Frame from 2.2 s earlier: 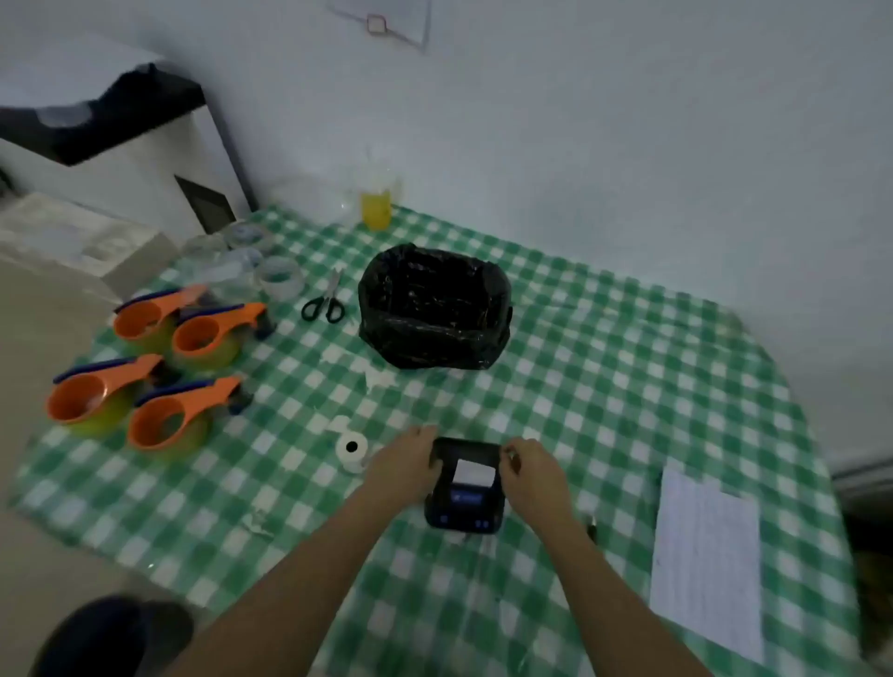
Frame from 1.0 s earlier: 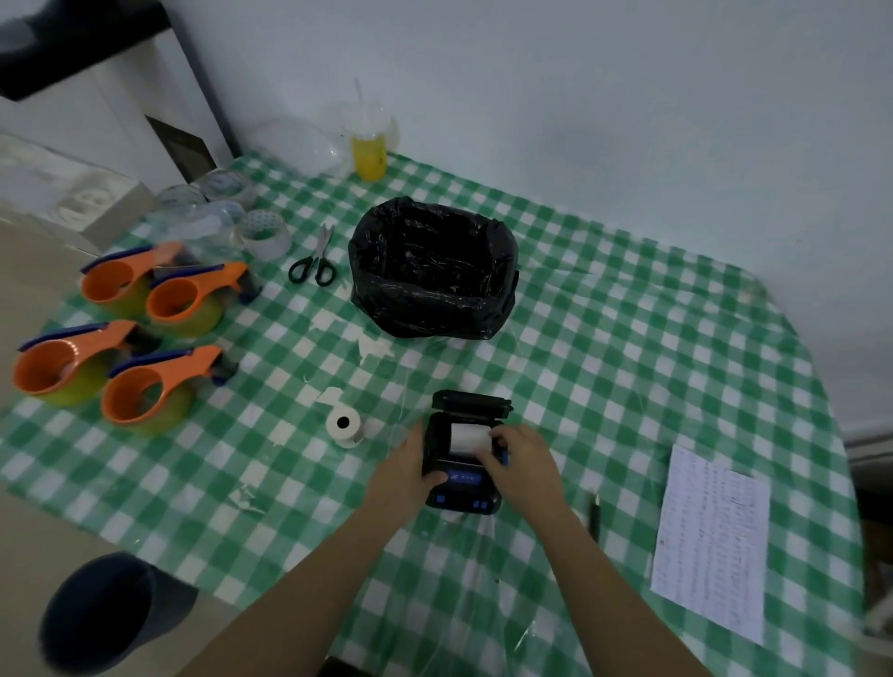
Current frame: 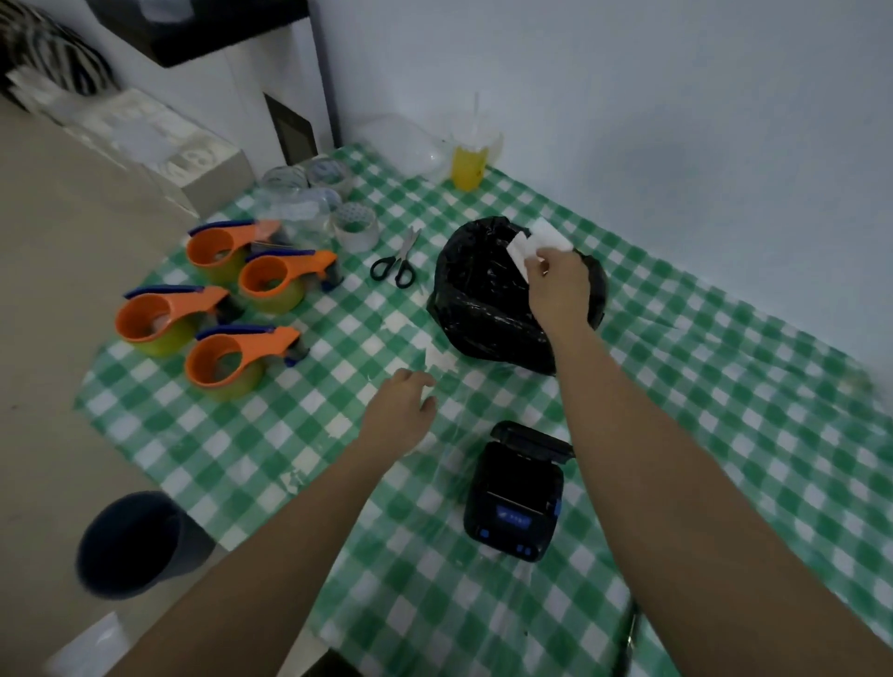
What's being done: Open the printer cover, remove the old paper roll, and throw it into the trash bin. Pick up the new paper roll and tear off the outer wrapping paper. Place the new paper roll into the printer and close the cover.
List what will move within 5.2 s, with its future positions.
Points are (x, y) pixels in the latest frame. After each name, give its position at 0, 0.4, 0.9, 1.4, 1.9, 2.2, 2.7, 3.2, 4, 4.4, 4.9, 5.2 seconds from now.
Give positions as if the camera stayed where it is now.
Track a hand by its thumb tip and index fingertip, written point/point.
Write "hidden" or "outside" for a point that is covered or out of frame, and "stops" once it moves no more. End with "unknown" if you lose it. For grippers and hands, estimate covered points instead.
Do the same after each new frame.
small used paper roll: (539, 247) (525, 296) stops
full white paper roll: (423, 395) (402, 432) (449, 434) (503, 446) (527, 439) (500, 430) (474, 369) (503, 411) (534, 472) (527, 470) (520, 477) (518, 477)
small pinkish wrapping paper piece: hidden hidden (461, 437) (515, 456) (549, 475) (583, 404) (549, 288) hidden hidden hidden hidden hidden
left hand: (432, 395)/(431, 378) (413, 452)/(400, 403) (458, 454)/(453, 414) (505, 454)/(509, 426) (517, 426)/(518, 419) (497, 421)/(488, 412) (473, 357)/(460, 351) (499, 394)/(495, 391) (534, 479)/(542, 442) (528, 470)/(523, 449) (501, 472)/(497, 470) (494, 459)/(488, 456)
right hand: (530, 257)/(532, 270) (453, 388)/(448, 376) (469, 424)/(459, 407) (522, 454)/(519, 439) (573, 461)/(563, 469) (606, 412)/(600, 398) (547, 282)/(553, 288) (513, 418)/(512, 388) (530, 495)/(545, 462) (526, 486)/(537, 467) (526, 486)/(529, 463) (532, 501)/(532, 482)

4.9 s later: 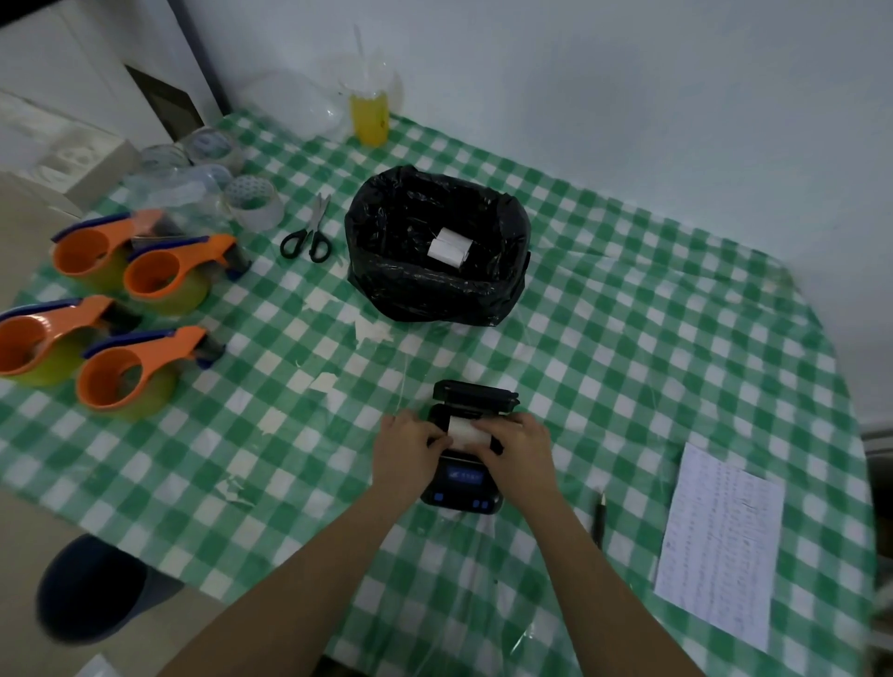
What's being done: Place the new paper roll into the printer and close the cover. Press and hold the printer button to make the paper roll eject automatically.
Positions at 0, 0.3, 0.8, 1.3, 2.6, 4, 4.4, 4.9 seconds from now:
left hand: (446, 433)/(444, 432) (436, 422)/(432, 420) (454, 397)/(462, 391) (437, 443)/(449, 432) (449, 465)/(451, 433) (440, 499)/(433, 466) stops
right hand: (474, 442)/(474, 418) (484, 455)/(481, 437) (485, 460)/(487, 458) (483, 471)/(483, 470) (491, 488)/(483, 453) (495, 494)/(512, 463) stops

